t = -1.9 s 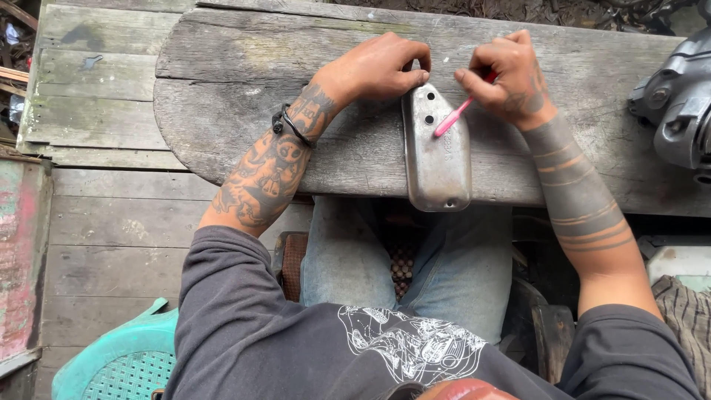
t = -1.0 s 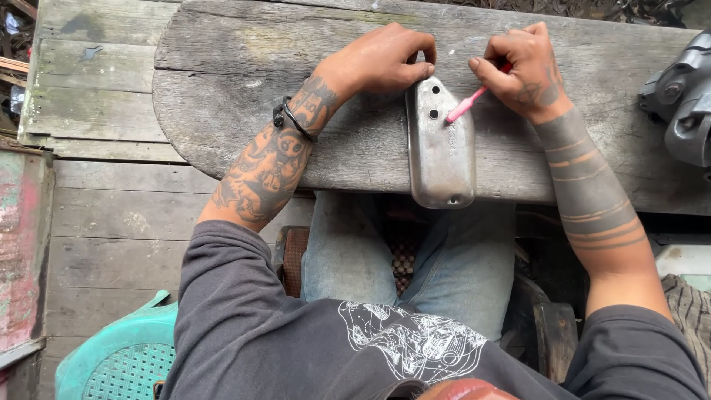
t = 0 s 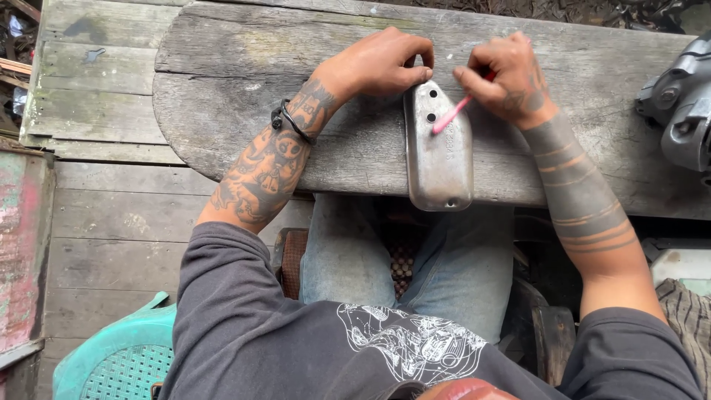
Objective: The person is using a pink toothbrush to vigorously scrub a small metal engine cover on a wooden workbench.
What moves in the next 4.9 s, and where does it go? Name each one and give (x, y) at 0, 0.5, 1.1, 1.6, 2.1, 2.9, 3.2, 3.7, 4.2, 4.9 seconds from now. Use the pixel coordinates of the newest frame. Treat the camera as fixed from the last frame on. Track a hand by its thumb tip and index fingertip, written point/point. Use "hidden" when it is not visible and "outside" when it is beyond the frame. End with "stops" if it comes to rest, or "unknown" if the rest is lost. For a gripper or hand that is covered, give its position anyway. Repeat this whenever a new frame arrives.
pink toothbrush: (462, 104) (468, 89) (472, 101) (463, 106) (464, 94) (460, 109) (468, 118) (461, 112) (468, 98) (457, 117)

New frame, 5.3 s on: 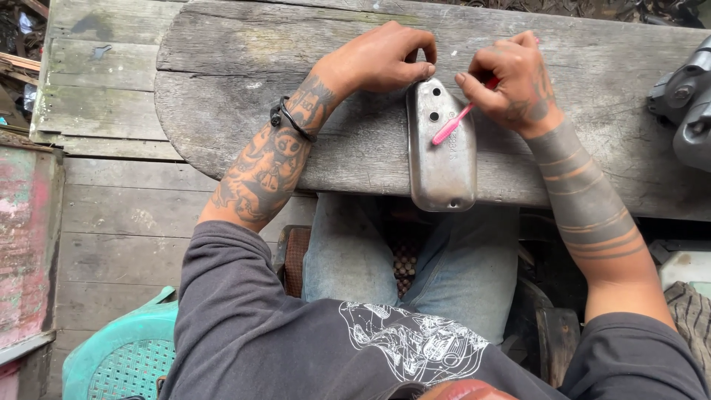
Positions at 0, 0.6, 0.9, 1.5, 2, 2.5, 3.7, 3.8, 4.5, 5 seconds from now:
pink toothbrush: (467, 111) (474, 94) (461, 108) (479, 94) (477, 101) (469, 110) (470, 102) (463, 110) (479, 94) (467, 109)
right hand: (464, 71)/(485, 83) (471, 64)/(493, 78) (457, 78)/(481, 87) (473, 64)/(495, 77) (467, 70)/(491, 81) (461, 76)/(483, 87) (468, 63)/(490, 78) (458, 73)/(481, 86) (475, 60)/(495, 76) (457, 77)/(480, 89)

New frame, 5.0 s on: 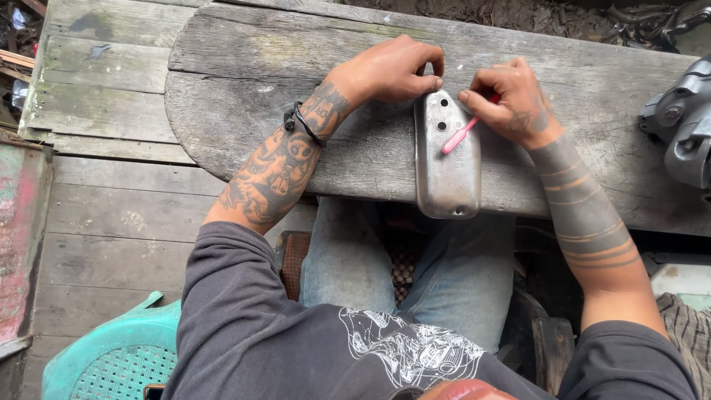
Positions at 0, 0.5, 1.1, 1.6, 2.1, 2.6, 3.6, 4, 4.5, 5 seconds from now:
pink toothbrush: (472, 122) (470, 118) (484, 102) (483, 106) (480, 111) (472, 121) (487, 96) (474, 106) (477, 101) (486, 87)
left hand: (437, 83)/(436, 79) (436, 84)/(436, 80) (437, 82)/(435, 79) (435, 82)/(434, 79) (435, 82)/(434, 79) (435, 83)/(434, 80) (434, 83)/(433, 80) (435, 85)/(435, 81) (427, 68)/(424, 65) (442, 60)/(424, 64)
right hand: (464, 92)/(486, 104) (463, 90)/(484, 101) (479, 75)/(499, 91) (478, 76)/(495, 94) (476, 78)/(495, 93) (470, 84)/(489, 98) (477, 71)/(497, 87) (466, 81)/(486, 94) (471, 75)/(491, 89) (479, 60)/(501, 79)

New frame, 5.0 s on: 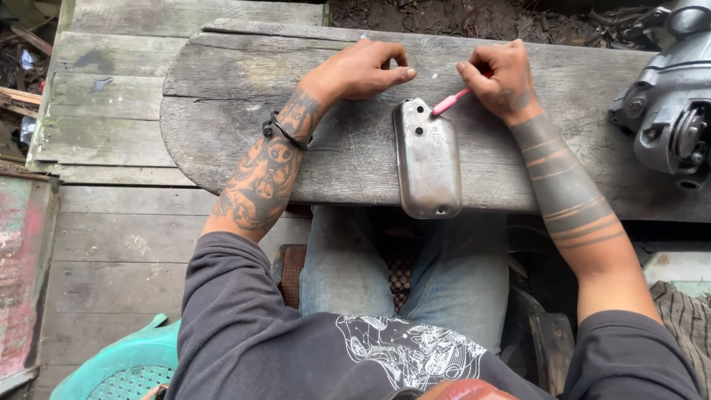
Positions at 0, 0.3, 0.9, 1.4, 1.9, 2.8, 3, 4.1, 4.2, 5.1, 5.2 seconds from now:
pink toothbrush: (461, 94) (435, 124) (454, 99) (459, 98) (460, 109) (462, 151) (480, 134) (470, 124) (462, 133) (417, 139) (416, 124)
left hand: (415, 72)/(400, 77) (414, 75)/(402, 78) (411, 79)/(403, 76) (409, 79)/(402, 77) (408, 79)/(402, 76) (407, 82)/(402, 75) (408, 84)/(403, 77) (425, 113)/(431, 99) (423, 110)/(431, 99) (387, 79)/(411, 75) (388, 75)/(407, 73)
right hand: (452, 70)/(474, 86) (430, 91)/(448, 99) (448, 76)/(466, 88) (452, 72)/(471, 85) (454, 82)/(472, 91) (467, 101)/(489, 121) (470, 98)/(500, 112) (458, 97)/(484, 110) (454, 99)/(480, 112) (413, 104)/(429, 116) (411, 96)/(431, 107)

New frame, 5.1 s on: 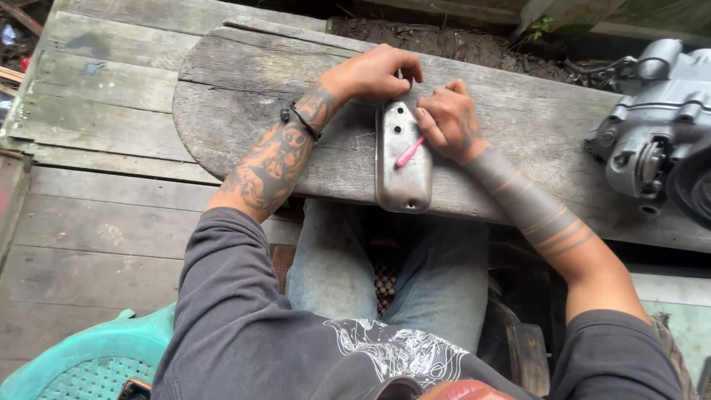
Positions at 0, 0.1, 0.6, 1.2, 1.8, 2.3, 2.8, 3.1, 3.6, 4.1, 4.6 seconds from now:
pink toothbrush: (420, 142) (419, 129) (450, 122) (431, 151) (438, 128) (430, 156) (429, 143) (425, 155) (429, 125) (442, 120) (437, 124)
left hand: (398, 85)/(418, 84) (399, 81)/(416, 82) (405, 79)/(407, 76) stops
right hand: (420, 109)/(433, 122) (419, 102)/(435, 114) (440, 98)/(464, 107) (424, 116)/(447, 125) (433, 101)/(461, 116) (425, 120)/(451, 129) (422, 118)/(446, 126) (420, 120)/(450, 131) (428, 103)/(452, 118) (438, 94)/(460, 110) (436, 98)/(461, 114)

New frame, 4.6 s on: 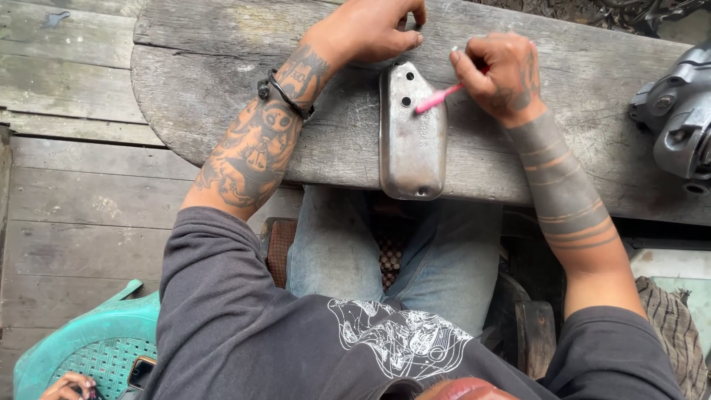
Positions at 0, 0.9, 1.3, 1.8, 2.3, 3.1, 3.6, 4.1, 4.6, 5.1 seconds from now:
pink toothbrush: (455, 88) (464, 87) (465, 86) (472, 76) (468, 85) (465, 82) (472, 73) (470, 83) (463, 78) (471, 74)
right hand: (455, 55)/(486, 75) (468, 42)/(503, 75) (472, 46)/(503, 76) (485, 40)/(510, 68) (483, 44)/(508, 70) (480, 45)/(506, 68) (487, 39)/(512, 63) (484, 42)/(510, 67) (481, 43)/(506, 68) (487, 39)/(513, 62)

